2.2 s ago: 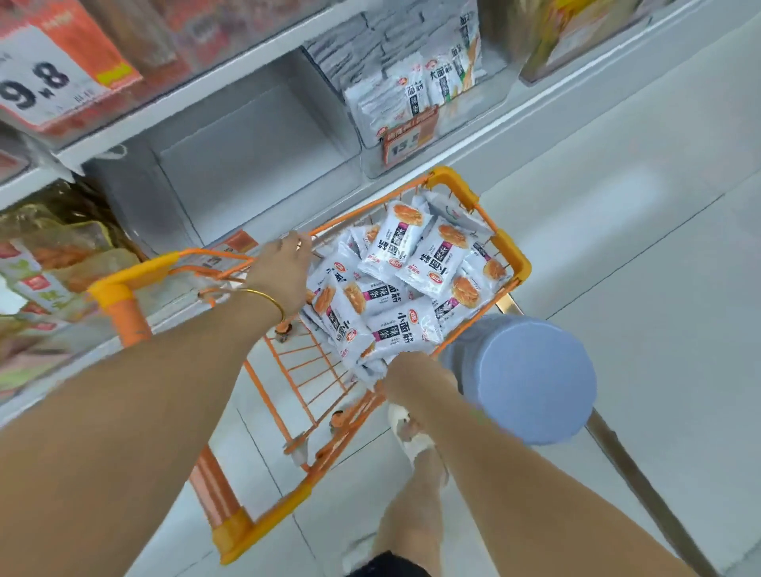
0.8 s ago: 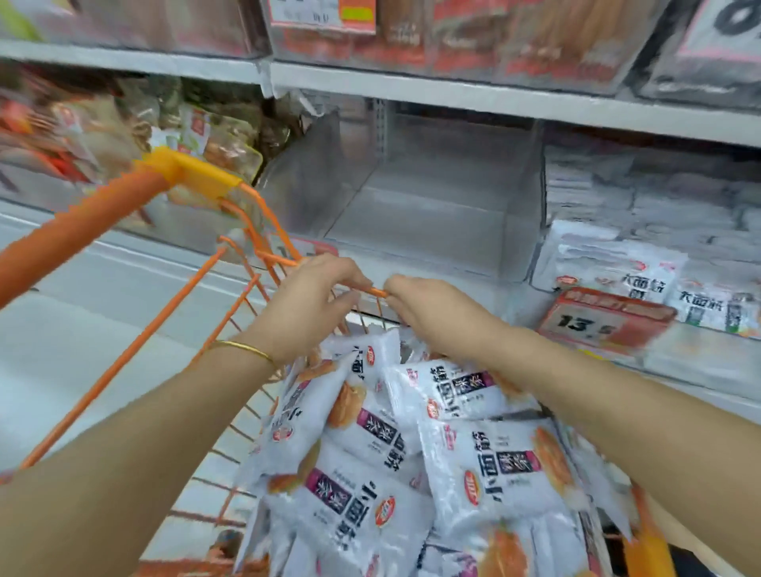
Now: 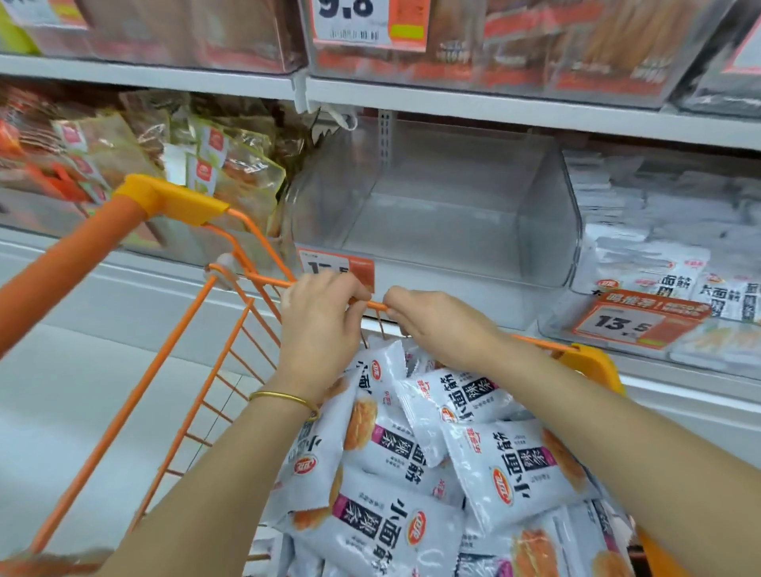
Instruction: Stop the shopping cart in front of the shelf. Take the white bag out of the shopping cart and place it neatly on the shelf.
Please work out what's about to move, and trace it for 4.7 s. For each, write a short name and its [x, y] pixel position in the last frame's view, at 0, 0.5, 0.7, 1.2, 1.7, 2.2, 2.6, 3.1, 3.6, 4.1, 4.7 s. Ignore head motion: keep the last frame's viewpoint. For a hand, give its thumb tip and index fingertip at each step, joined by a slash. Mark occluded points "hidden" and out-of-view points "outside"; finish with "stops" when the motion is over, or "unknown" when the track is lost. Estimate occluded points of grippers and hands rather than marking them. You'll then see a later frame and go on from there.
orange shopping cart: [375, 452] [357, 446] [358, 438] [357, 446] [348, 448] [338, 428] stops
clear plastic bin: [434, 220] [434, 220] [434, 220] [434, 220] [434, 220] [426, 230] [427, 245] [436, 237] stops
white snack bag: [464, 399] [464, 399] [464, 399] [464, 399] [464, 399] [464, 399] [464, 399] [369, 383] [369, 234] [351, 183] [320, 168]
left hand: [360, 302]/[363, 300] [324, 297]/[328, 296] [319, 295]/[325, 292] [348, 266]/[351, 267] [355, 287]/[343, 317] [324, 292]/[308, 274] [323, 296]/[332, 278] [346, 391]/[307, 379] [325, 190]/[312, 171] [353, 245]/[346, 203] [331, 254]/[329, 243]
right hand: [385, 309]/[398, 314] [348, 313]/[359, 316] [347, 312]/[352, 319] [424, 269]/[424, 263] [423, 262]/[426, 246] [427, 268]/[409, 263] [425, 305]/[407, 290] [363, 400]/[360, 354] [370, 228]/[370, 235] [356, 204]/[367, 204] [368, 196]/[386, 199]

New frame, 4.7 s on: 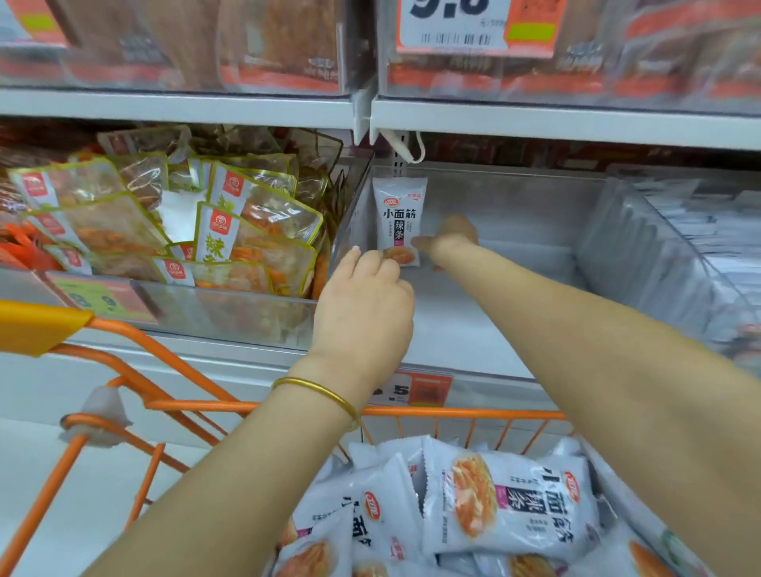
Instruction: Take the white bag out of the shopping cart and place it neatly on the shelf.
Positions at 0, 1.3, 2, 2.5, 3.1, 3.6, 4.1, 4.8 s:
white snack bag: [509, 502] [482, 324] [404, 242] [401, 228] [404, 236] [398, 228] stops
white snack bag: [689, 563] [689, 563] [689, 563] [689, 563] [689, 563] [689, 563] [689, 563] [695, 426]
left hand: [393, 315]/[386, 300] [479, 328]/[464, 346] [422, 307]/[396, 305] [416, 310]/[393, 309] [417, 308]/[393, 309] [418, 304]/[395, 305] [461, 311]/[451, 299] [550, 451]/[587, 355]
right hand: [407, 238]/[427, 239] [551, 284]/[573, 255] [392, 259]/[404, 257] [394, 244]/[414, 231] [404, 245]/[404, 242] [390, 249]/[406, 245] [593, 484]/[571, 469] [665, 379]/[656, 373]

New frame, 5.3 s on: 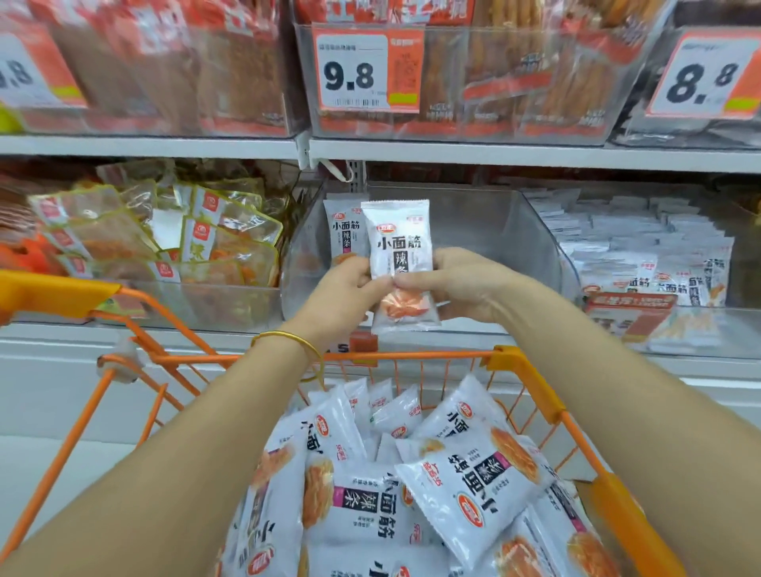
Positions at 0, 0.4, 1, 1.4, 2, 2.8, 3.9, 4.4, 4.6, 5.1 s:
white snack bag: [401, 264] [356, 239] [346, 238] [342, 234] [342, 234] [342, 234] hidden hidden hidden hidden
white snack bag: [458, 416] [458, 416] [458, 416] [458, 416] [458, 416] [368, 260] [346, 249] [344, 260] [344, 260] hidden
white snack bag: [323, 431] [323, 431] [323, 431] [323, 431] [323, 431] [323, 431] [323, 431] [318, 429] [310, 419] [364, 306]
left hand: [393, 274]/[395, 273] [365, 293]/[351, 292] [358, 290]/[348, 290] [371, 288]/[363, 283] [420, 346]/[418, 336] [360, 243]/[351, 270] [344, 280]/[345, 270] [340, 298]/[346, 283] [337, 303]/[344, 296] [362, 280]/[360, 288]
right hand: [393, 284]/[388, 278] [342, 266]/[355, 255] [337, 262]/[360, 251] [407, 273]/[414, 258] [463, 372]/[452, 371] [366, 268]/[370, 265] [349, 260]/[374, 247] [342, 432]/[382, 438] [346, 404]/[370, 409] [374, 277]/[380, 296]

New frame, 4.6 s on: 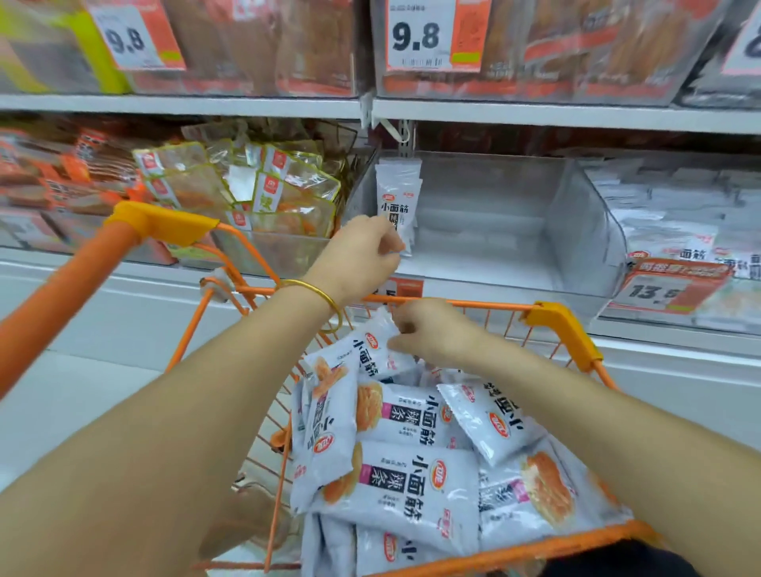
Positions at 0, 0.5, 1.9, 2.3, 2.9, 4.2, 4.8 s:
white snack bag: [360, 351] [415, 255] [396, 217] [395, 218] [395, 218] hidden hidden
white snack bag: [497, 416] [497, 416] [497, 416] [497, 416] [501, 401] [391, 216] [391, 218]
left hand: [391, 251]/[397, 246] [414, 231]/[411, 240] [406, 245]/[395, 256] [407, 246]/[397, 252] [457, 280]/[440, 286] [384, 237]/[372, 217] [385, 233]/[373, 226]
right hand: [392, 341]/[414, 346] [426, 228]/[430, 246] [388, 235]/[410, 224] [413, 228]/[429, 211] [503, 396]/[489, 376] [375, 225]/[392, 231] [380, 241]/[399, 232]

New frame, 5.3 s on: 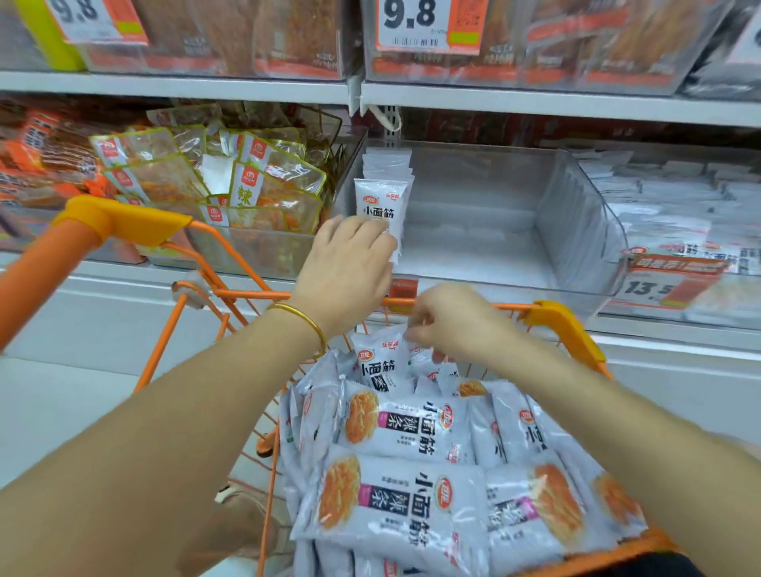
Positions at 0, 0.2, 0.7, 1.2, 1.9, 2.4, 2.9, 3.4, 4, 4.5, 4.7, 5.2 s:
white snack bag: [383, 359] [381, 359] [410, 275] [424, 188] [379, 214] [386, 212] [386, 212] [386, 212] [386, 212] hidden hidden hidden
white snack bag: [470, 388] [470, 388] [470, 388] [470, 388] [470, 388] [470, 388] [467, 386] [484, 372] [437, 254] [396, 217] [390, 225] [379, 231]
left hand: [384, 260]/[379, 256] [386, 276]/[386, 265] [422, 230]/[399, 257] [383, 193]/[369, 210] [377, 238]/[360, 230] [383, 244]/[368, 244] [416, 288]/[413, 283] [427, 287]/[420, 285] [428, 261]/[412, 235] [373, 211]/[357, 173] [380, 243]/[357, 216] [376, 243]/[358, 218]
right hand: [403, 331]/[416, 344] [376, 345]/[416, 368] [436, 249]/[449, 266] [411, 207]/[413, 202] [374, 247]/[394, 233] [408, 234]/[429, 215] [455, 382]/[463, 381] [453, 365]/[455, 356] [463, 247]/[487, 233] [403, 244]/[414, 237] [385, 260]/[392, 249] [382, 263]/[382, 253]

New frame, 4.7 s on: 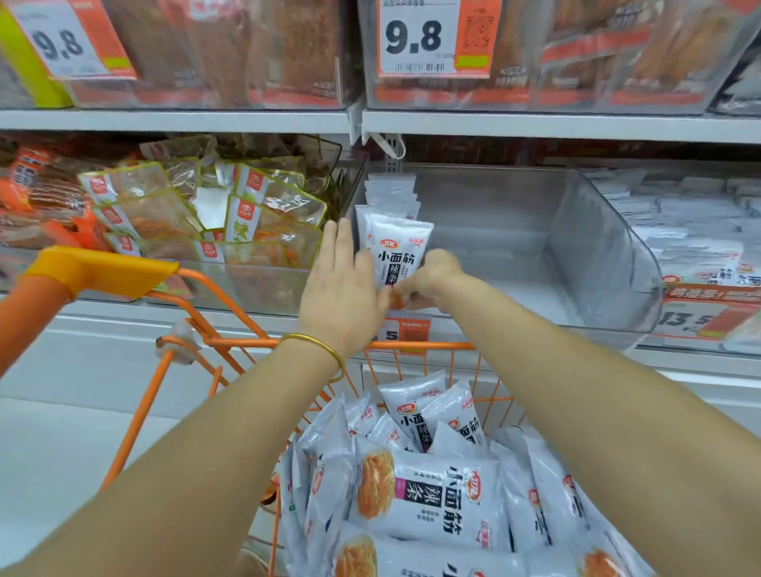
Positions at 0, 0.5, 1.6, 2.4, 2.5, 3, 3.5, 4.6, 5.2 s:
white snack bag: [396, 256] [384, 261] [381, 261] [369, 255] [369, 255] [369, 255] [369, 255] hidden hidden
white snack bag: hidden hidden hidden [628, 515] [611, 481] [473, 301] [399, 253] [379, 255] [379, 255]
white snack bag: [454, 416] [454, 416] [454, 416] [454, 416] [454, 416] [454, 416] [454, 416] [454, 416] [462, 397]
left hand: [387, 277]/[361, 248] [383, 278]/[362, 251] [383, 277]/[364, 255] [489, 359]/[472, 354] [515, 361]/[504, 358] [469, 293]/[467, 295] [380, 291]/[356, 252] [400, 308]/[395, 294] [437, 336]/[424, 327]
right hand: [392, 293]/[399, 281] [389, 296]/[388, 285] [377, 294]/[385, 289] [557, 430]/[557, 420] [550, 403]/[558, 399] [498, 247]/[498, 275] [388, 295]/[398, 284] [427, 384]/[413, 380] [459, 361]/[455, 367]

